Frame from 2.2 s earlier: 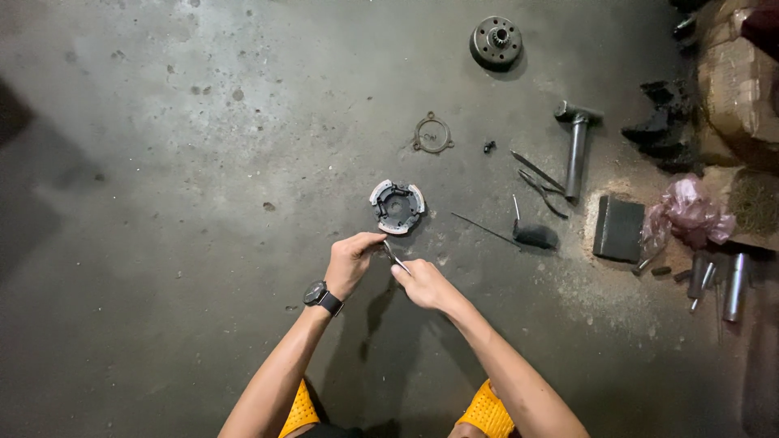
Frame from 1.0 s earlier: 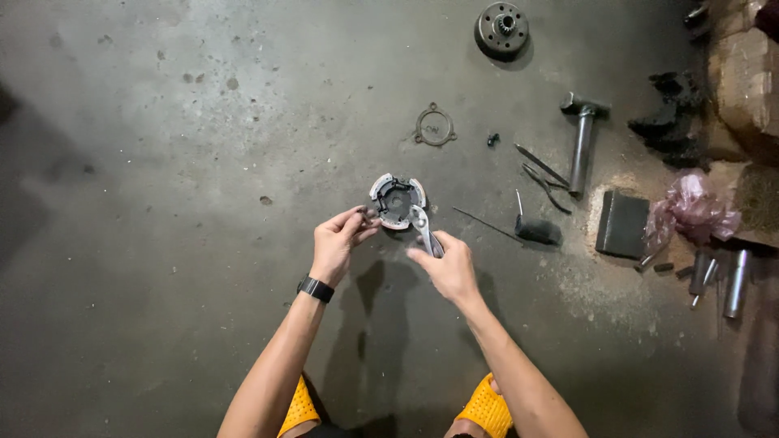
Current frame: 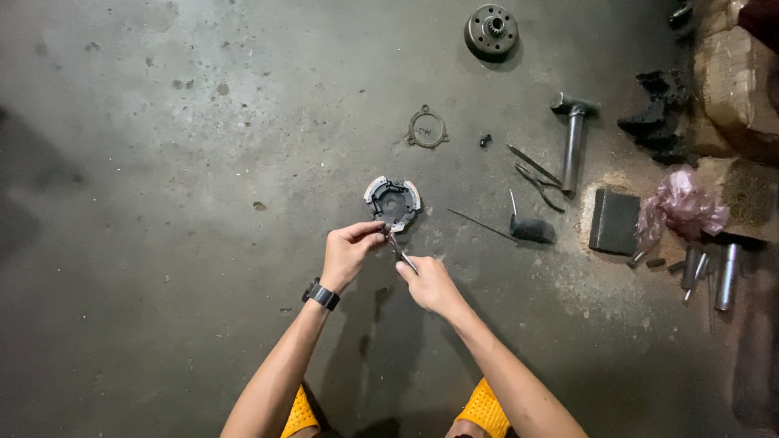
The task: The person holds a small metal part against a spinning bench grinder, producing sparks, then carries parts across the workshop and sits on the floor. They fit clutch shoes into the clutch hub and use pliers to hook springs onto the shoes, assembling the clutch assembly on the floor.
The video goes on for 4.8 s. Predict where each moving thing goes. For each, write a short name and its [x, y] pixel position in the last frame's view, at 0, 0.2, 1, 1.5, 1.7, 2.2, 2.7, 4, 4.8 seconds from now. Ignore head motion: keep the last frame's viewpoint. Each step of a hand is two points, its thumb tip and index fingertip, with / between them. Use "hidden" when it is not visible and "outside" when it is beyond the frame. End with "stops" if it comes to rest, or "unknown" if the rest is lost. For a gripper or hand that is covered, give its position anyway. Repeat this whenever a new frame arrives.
small clutch spring: [386, 229] hidden hidden hidden hidden hidden [371, 219] [384, 232] hidden
left hand: [378, 235]/[382, 223] [381, 242]/[386, 228] [384, 247]/[391, 233] [380, 251]/[391, 237] [384, 250]/[393, 237] [386, 248]/[392, 237] [364, 234]/[369, 218] [376, 236]/[380, 226] [381, 247]/[385, 237]
right hand: [399, 265]/[406, 270] [399, 268]/[408, 275] [399, 269]/[409, 280] [400, 276]/[409, 283] [402, 275]/[410, 282] [403, 274]/[410, 283] [407, 269]/[409, 285] [396, 268]/[407, 278] [393, 276]/[404, 280]

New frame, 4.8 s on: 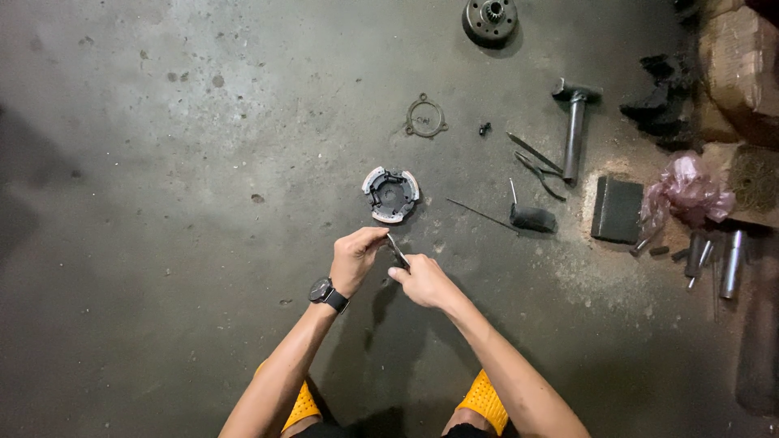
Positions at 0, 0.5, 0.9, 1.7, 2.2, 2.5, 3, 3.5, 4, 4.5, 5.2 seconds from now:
three-shoe clutch assembly: [391, 195] [391, 195] [391, 195] [391, 195] [391, 195] [392, 193] [395, 192] [413, 226] [409, 229] stops
slip-joint pliers: [397, 252] [398, 257] [401, 258] [421, 226] [440, 217] [433, 213] [453, 176] [476, 154] stops
thin metal hook rod: [481, 215] [481, 215] [481, 215] [481, 215] [481, 215] [481, 215] [470, 209] [460, 203] [415, 223] [410, 233] [413, 233]
small clutch spring: hidden hidden hidden [394, 241] [398, 214] hidden hidden hidden hidden hidden hidden
left hand: [380, 240]/[383, 230] [378, 243]/[386, 233] [384, 243]/[390, 234] [388, 243]/[390, 232] [392, 223]/[392, 215] [398, 216]/[397, 209] [396, 223]/[388, 196] [406, 262]/[403, 195] [394, 232]/[385, 202] [400, 239]/[392, 214] [399, 240]/[393, 213]
right hand: [392, 269]/[403, 273] [389, 282]/[398, 278] [389, 284]/[401, 279] [402, 240]/[398, 232] [428, 227]/[421, 222] [423, 222]/[418, 219] [448, 191]/[456, 182] [468, 220]/[475, 215] [428, 229]/[431, 226] [423, 245]/[425, 245] [426, 238]/[428, 237]

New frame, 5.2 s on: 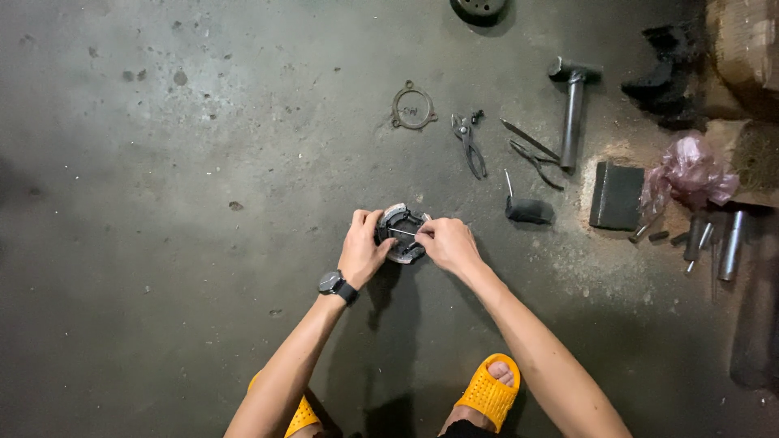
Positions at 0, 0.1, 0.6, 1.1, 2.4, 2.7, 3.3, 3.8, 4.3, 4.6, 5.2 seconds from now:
thin metal hook rod: [404, 232] [404, 232] [399, 236] [398, 235] [419, 221] [404, 229] [397, 234] [395, 233] [402, 231] [406, 230] [414, 227]
left hand: [390, 240]/[382, 212] [391, 240]/[383, 211] [394, 237]/[385, 208] [390, 235]/[384, 218] [400, 247]/[377, 213] [392, 254]/[372, 226] [390, 234]/[381, 207] [388, 233]/[379, 213] [387, 222]/[378, 215] [389, 232]/[381, 211] [400, 264]/[377, 233]
right hand: [418, 235]/[420, 234] [418, 237]/[421, 235] [410, 249]/[411, 249] [407, 244]/[408, 244] [436, 225]/[437, 223] [418, 230]/[420, 227] [411, 245]/[411, 242] [407, 240]/[406, 240] [385, 226]/[386, 215] [409, 214]/[413, 210] [430, 230]/[431, 228]

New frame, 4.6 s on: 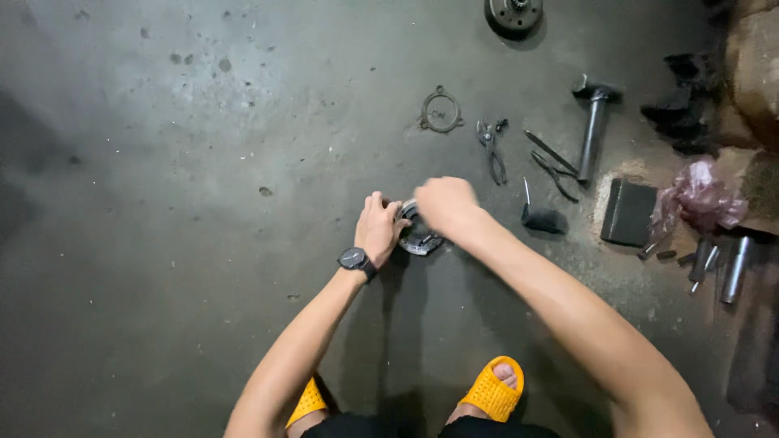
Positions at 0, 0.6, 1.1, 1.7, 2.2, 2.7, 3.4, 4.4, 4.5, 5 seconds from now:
slip-joint pliers: [492, 150] [492, 150] [492, 150] [492, 150] [492, 150] [492, 150] [492, 150] [462, 221] [462, 219] [446, 223]
thin metal hook rod: [424, 225] [431, 223] [421, 225] [415, 231] [415, 232] [436, 223] [467, 208] [510, 263] stops
left hand: [407, 227]/[401, 205] [416, 257]/[396, 226] [410, 233]/[406, 203] [410, 231]/[403, 205] [409, 231]/[403, 210] [405, 228]/[399, 216] [401, 213]/[402, 202] [417, 246]/[399, 192] stops
right hand: [428, 211]/[432, 207] [446, 228]/[447, 226] [434, 230]/[433, 227] [425, 243]/[422, 244] [423, 244]/[421, 245] [428, 237]/[426, 238] [474, 216]/[479, 216] [456, 209]/[456, 206] [455, 210]/[452, 208] [445, 211]/[440, 209]

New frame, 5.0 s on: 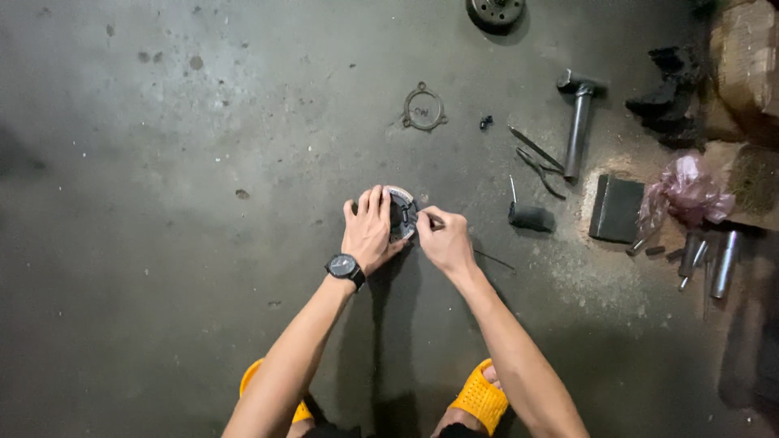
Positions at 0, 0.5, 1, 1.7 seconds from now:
three-shoe clutch assembly: [397, 214] [392, 214] [393, 205] [394, 197]
slip-joint pliers: [430, 221] [452, 209] [428, 199] [436, 199]
left hand: [404, 243]/[384, 189] [375, 241]/[391, 186] [404, 232]/[371, 179] [403, 231]/[373, 175]
right hand: [428, 208]/[424, 206] [439, 198]/[432, 191] [425, 193]/[418, 189] [427, 187]/[420, 181]

